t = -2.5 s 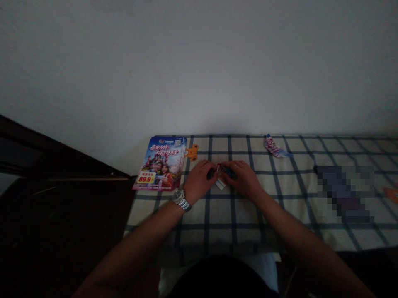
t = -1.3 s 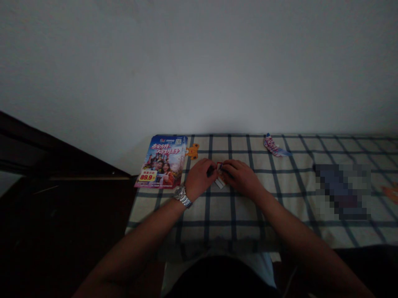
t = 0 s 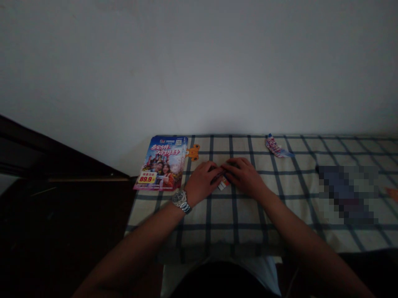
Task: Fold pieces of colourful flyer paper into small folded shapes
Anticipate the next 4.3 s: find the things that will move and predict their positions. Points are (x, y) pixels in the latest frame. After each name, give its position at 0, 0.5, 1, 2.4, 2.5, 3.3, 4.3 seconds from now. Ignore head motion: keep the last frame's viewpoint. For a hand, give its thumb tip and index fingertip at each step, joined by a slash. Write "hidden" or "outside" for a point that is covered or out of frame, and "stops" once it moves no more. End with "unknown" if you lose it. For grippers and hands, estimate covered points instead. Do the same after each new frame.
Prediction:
small folded piece of colourful flyer paper: (223, 180) (225, 175) (225, 172) (226, 172) (226, 172) (227, 172) (223, 169)
left hand: (222, 178)/(224, 171) (226, 186)/(230, 168) (225, 191)/(232, 175) (227, 191)/(233, 177) (227, 191)/(233, 177) (222, 179)/(226, 170) (214, 168)/(217, 163)
right hand: (227, 174)/(221, 166) (231, 169)/(226, 161) (233, 172)/(227, 161) (235, 172)/(229, 162) (235, 172)/(228, 162) (234, 175)/(226, 165) (231, 170)/(228, 163)

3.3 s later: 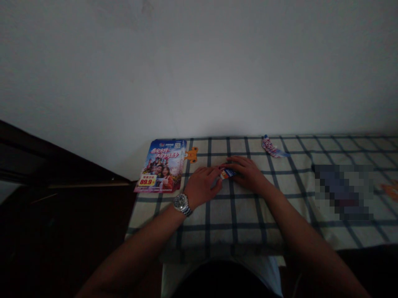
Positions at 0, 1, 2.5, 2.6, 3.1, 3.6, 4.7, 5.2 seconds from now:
small folded piece of colourful flyer paper: (226, 173) (221, 171) (221, 165) (221, 165) (221, 167) (221, 169) (220, 169) (221, 172)
left hand: (221, 180)/(224, 171) (213, 169)/(215, 164) (220, 181)/(225, 170) (221, 183)/(226, 170) (219, 182)/(222, 173) (219, 181)/(221, 173) (219, 177)/(220, 173) (221, 181)/(220, 176)
right hand: (232, 176)/(224, 166) (230, 171)/(227, 164) (228, 173)/(224, 167) (228, 173)/(225, 167) (227, 178)/(224, 172) (227, 179)/(221, 174) (226, 178)/(221, 175) (228, 176)/(225, 175)

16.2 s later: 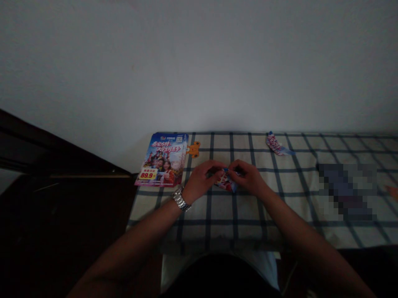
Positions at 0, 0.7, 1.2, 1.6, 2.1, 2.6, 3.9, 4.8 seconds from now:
small folded piece of colourful flyer paper: (226, 180) (224, 170) (224, 171) (224, 171) (225, 173) (225, 173) (226, 170) (224, 169)
left hand: (223, 173)/(225, 169) (217, 165)/(217, 162) (217, 164)/(217, 162) (218, 166)/(217, 163) (220, 170)/(222, 165) (220, 169)/(221, 165) (222, 174)/(224, 163) (221, 172)/(223, 161)
right hand: (228, 173)/(229, 173) (233, 164)/(231, 167) (233, 163)/(231, 167) (229, 167)/(229, 169) (228, 169)/(228, 170) (232, 164)/(231, 172) (226, 174)/(227, 168) (228, 169)/(230, 167)

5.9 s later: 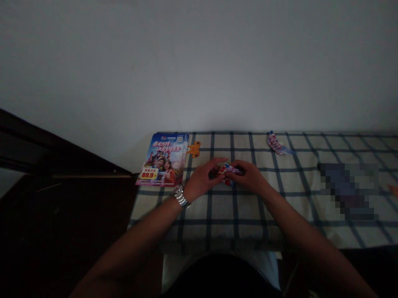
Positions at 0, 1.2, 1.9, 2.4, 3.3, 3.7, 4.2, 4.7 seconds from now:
small folded piece of colourful flyer paper: (228, 172) (232, 164) (230, 165) (230, 167) (228, 164) (229, 165) (224, 166) (218, 165)
left hand: (225, 177)/(226, 161) (221, 168)/(219, 168) (218, 170)/(217, 171) (221, 170)/(220, 172) (217, 168)/(218, 161) (222, 173)/(226, 165) (223, 171)/(224, 159) (214, 162)/(215, 160)
right hand: (226, 174)/(228, 172) (230, 166)/(233, 166) (229, 168)/(231, 166) (228, 169)/(230, 169) (232, 164)/(233, 160) (233, 163)/(235, 159) (232, 170)/(227, 160) (230, 168)/(228, 160)

